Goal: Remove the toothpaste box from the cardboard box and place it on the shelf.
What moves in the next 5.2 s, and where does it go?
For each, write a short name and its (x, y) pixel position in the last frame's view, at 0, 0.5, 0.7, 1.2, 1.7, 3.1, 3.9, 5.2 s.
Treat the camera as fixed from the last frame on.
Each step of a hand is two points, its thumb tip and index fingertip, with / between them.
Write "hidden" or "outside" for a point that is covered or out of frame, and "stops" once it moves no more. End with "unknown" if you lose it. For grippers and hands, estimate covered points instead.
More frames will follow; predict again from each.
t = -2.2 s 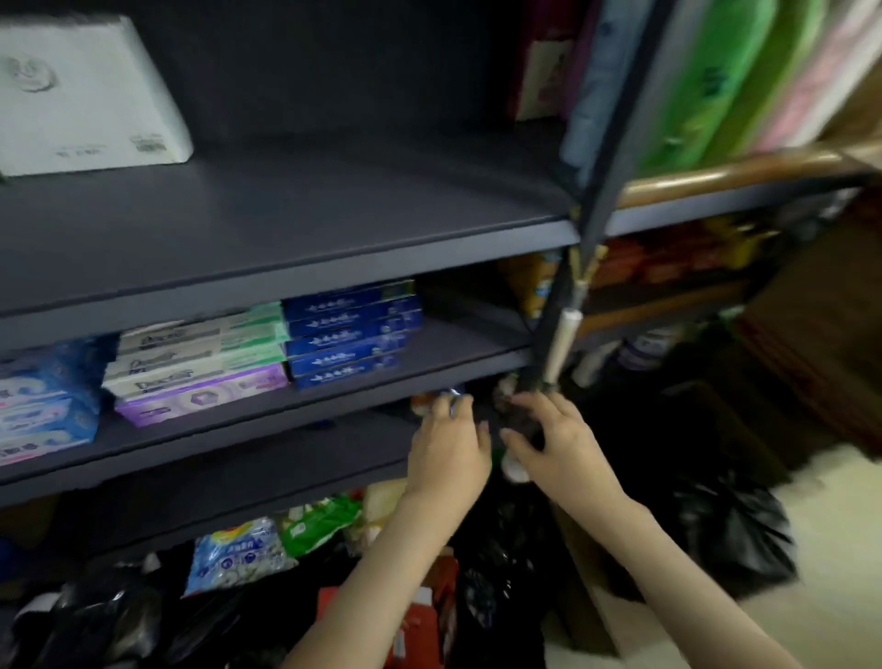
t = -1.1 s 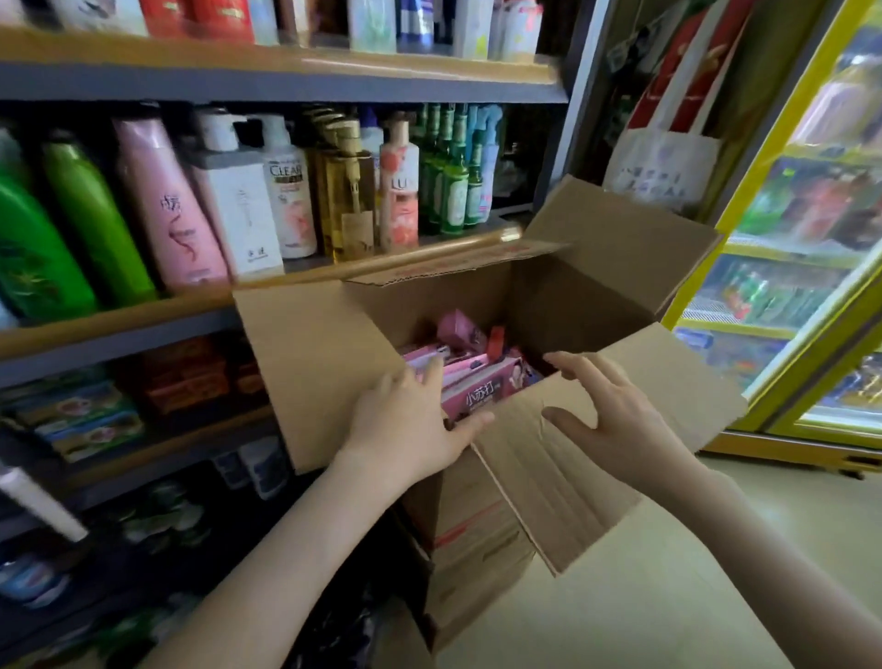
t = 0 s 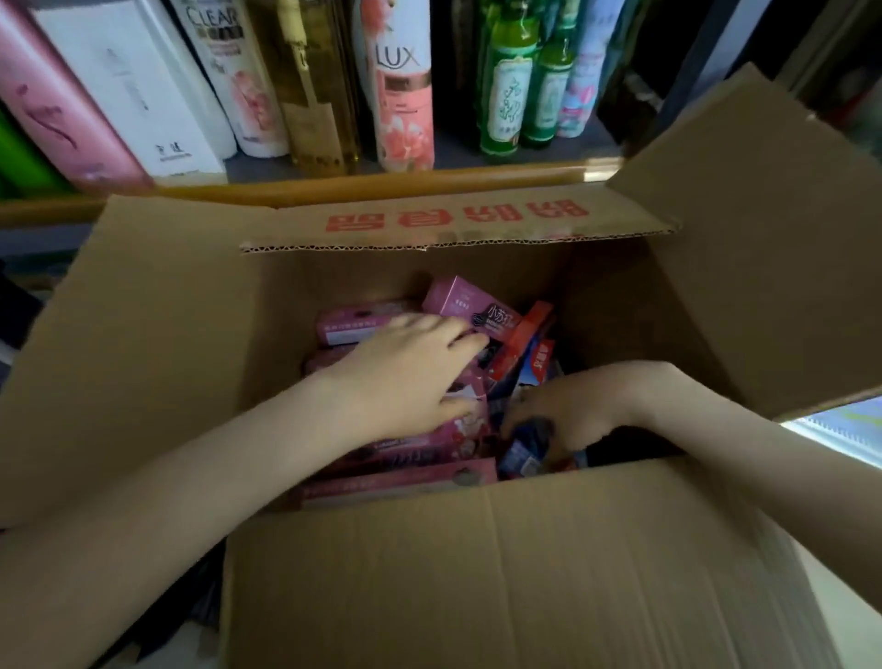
pair of pink toothpaste boxes: hidden hidden hidden hidden hidden (269, 442) outside outside
left hand: (491, 397)/(498, 317) (472, 453)/(484, 365) (467, 447)/(478, 363) (418, 313)/(418, 230) (357, 311)/(355, 204) (146, 375)/(181, 310) outside outside
right hand: (535, 461)/(492, 434) (529, 430)/(511, 429) (541, 465)/(503, 435) (526, 313)/(525, 240) (436, 395)/(417, 341) (471, 493)/(402, 377) outside outside

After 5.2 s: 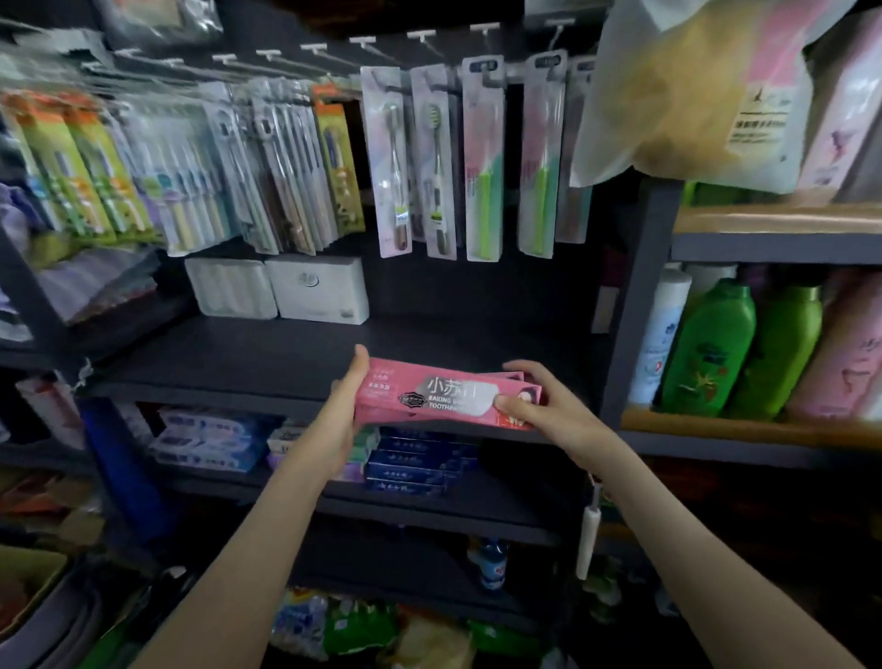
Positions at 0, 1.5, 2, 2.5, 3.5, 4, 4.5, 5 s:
pair of pink toothpaste boxes: (446, 396) (522, 358) stops
left hand: (375, 340)/(382, 371) outside outside outside outside outside outside outside
right hand: (495, 399)/(500, 368) outside outside outside outside outside outside outside

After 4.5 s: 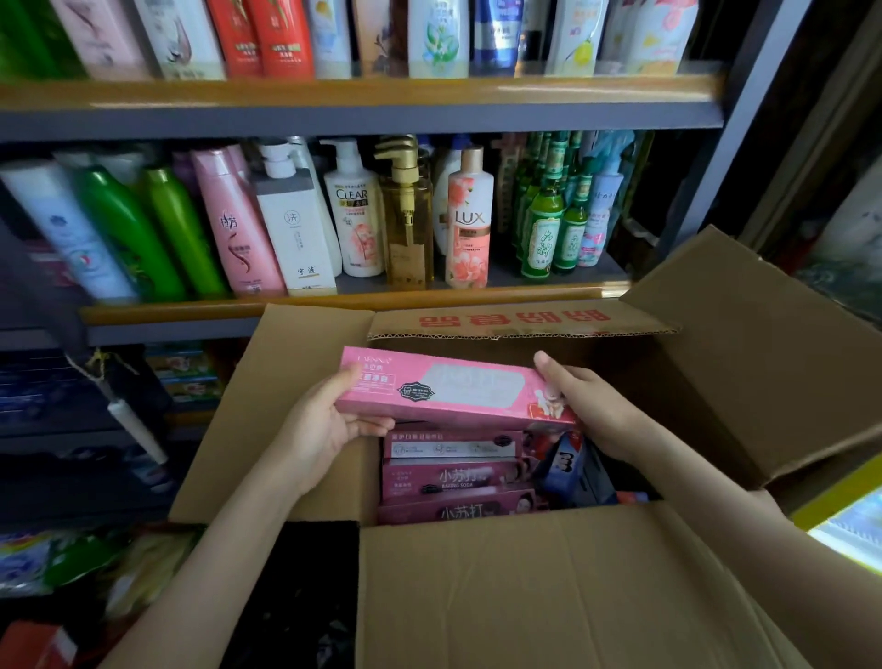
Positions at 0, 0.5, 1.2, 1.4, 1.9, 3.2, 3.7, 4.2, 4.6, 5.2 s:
pair of pink toothpaste boxes: outside outside outside outside outside (54, 265) (18, 275) (26, 275) (54, 268) outside
pink toothpaste box: (458, 389) (345, 417) outside outside outside outside (3, 251) (27, 240) (43, 234) (44, 241)
left hand: (363, 366)/(383, 377) (179, 419)/(213, 418) outside outside outside outside outside outside/(2, 242) outside/(14, 234) outside
right hand: (530, 354)/(520, 386) (483, 321)/(432, 365) outside outside outside (9, 283)/(23, 235) outside outside outside/(9, 232) outside

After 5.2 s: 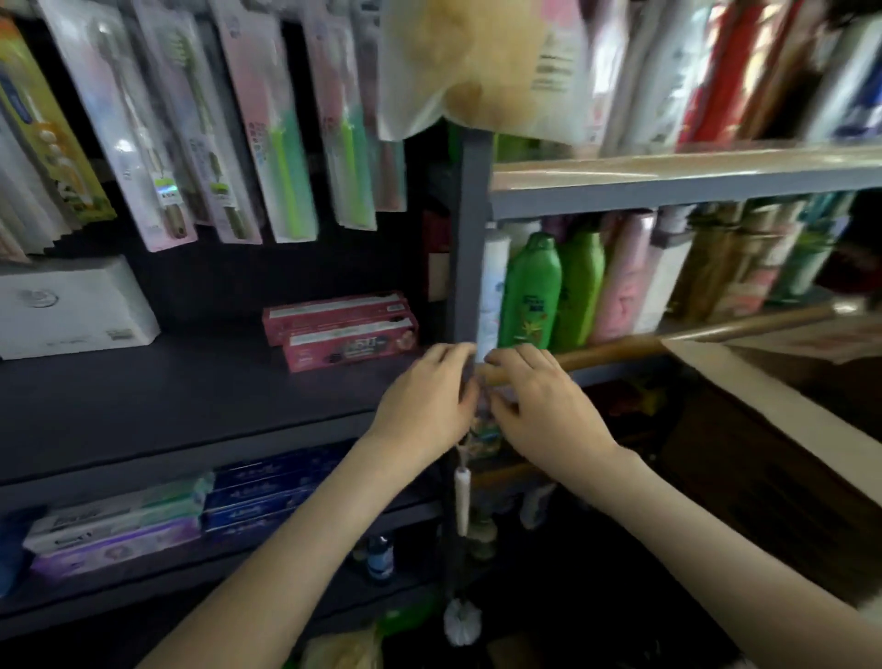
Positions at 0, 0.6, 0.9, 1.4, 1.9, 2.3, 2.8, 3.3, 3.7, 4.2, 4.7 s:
pink toothpaste box: hidden hidden outside (859, 448) (840, 444) outside (878, 399) (874, 392) (870, 393) outside outside
pink toothpaste box: hidden hidden hidden (812, 483) (812, 483) (812, 483) (812, 483) (807, 484) outside outside outside
left hand: (479, 369)/(478, 333) outside outside outside/(875, 442) outside/(862, 428) (881, 418)/(819, 382) (849, 386)/(815, 395) (844, 383)/(803, 397) (828, 385)/(793, 391) outside/(871, 390) outside
right hand: (496, 396)/(490, 366) outside outside (870, 457)/(816, 422) (849, 461)/(809, 436) outside/(878, 424) (865, 416)/(861, 449) outside/(869, 492) outside outside outside

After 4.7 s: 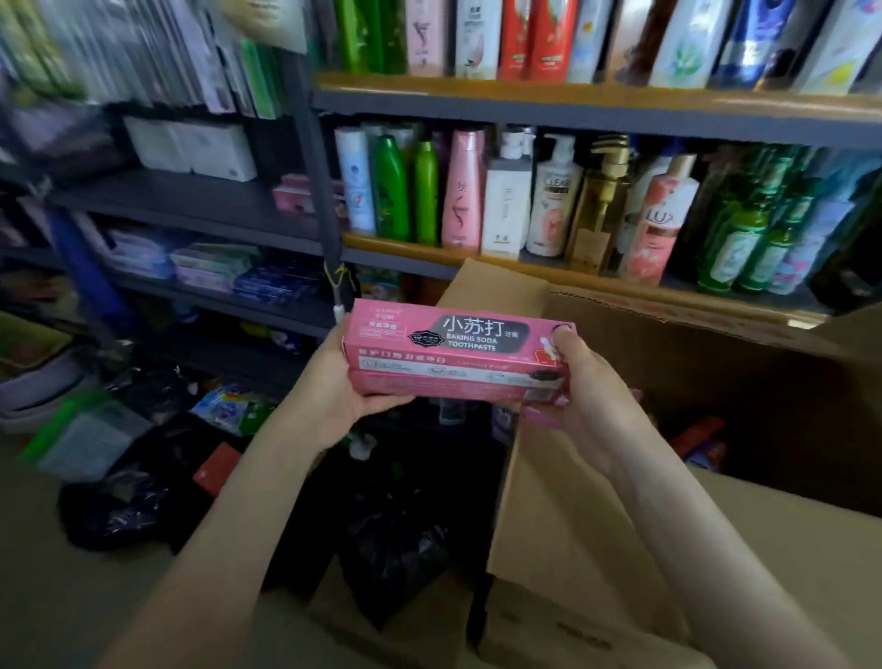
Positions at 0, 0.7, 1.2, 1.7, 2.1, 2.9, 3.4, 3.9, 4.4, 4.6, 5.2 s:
pink toothpaste box: (455, 382) (154, 336) (205, 237) (237, 173) (275, 183) (218, 175) stops
pink toothpaste box: (460, 338) (190, 310) (203, 240) (274, 212) (308, 221) (287, 211) stops
left hand: (361, 308)/(394, 317) (105, 288)/(122, 299) (139, 223)/(156, 230) (231, 187)/(239, 176) (272, 206)/(281, 189) (372, 271)/(397, 232) (577, 410)/(608, 343) (635, 384)/(654, 309) (613, 398)/(639, 321) (589, 435)/(620, 363) (589, 437)/(587, 407)
right hand: (555, 328)/(529, 343) (230, 282)/(233, 296) (206, 203)/(246, 207) (288, 214)/(288, 193) (332, 222)/(336, 197) (401, 295)/(407, 236) (625, 426)/(653, 365) (679, 374)/(689, 312) (630, 431)/(615, 374) (628, 456)/(606, 413) (644, 435)/(637, 411)

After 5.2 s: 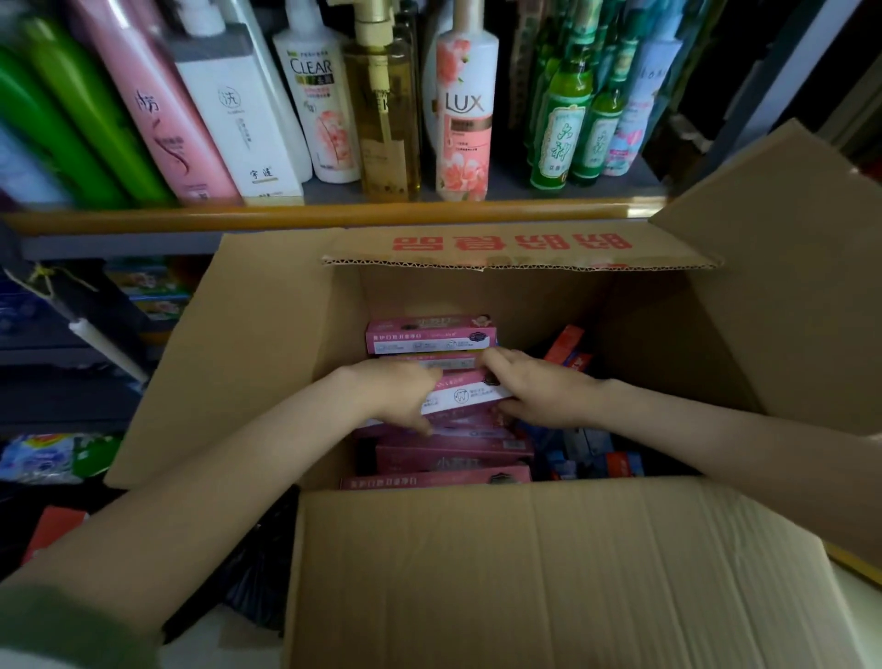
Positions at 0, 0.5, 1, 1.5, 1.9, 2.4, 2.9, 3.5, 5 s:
pink toothpaste box: (448, 395) (463, 357) (454, 329) (431, 349) (450, 343) (416, 337) (8, 366) outside outside
left hand: (433, 430)/(429, 386) (425, 386)/(420, 349) (416, 342)/(413, 299) (375, 366)/(377, 323) (418, 321)/(386, 316) (285, 296)/(322, 317) outside outside outside
right hand: (495, 403)/(484, 375) (512, 415)/(520, 316) (541, 330)/(537, 250) (494, 396)/(497, 292) (541, 306)/(522, 311) (509, 285)/(489, 315) (55, 279)/(109, 324) outside outside

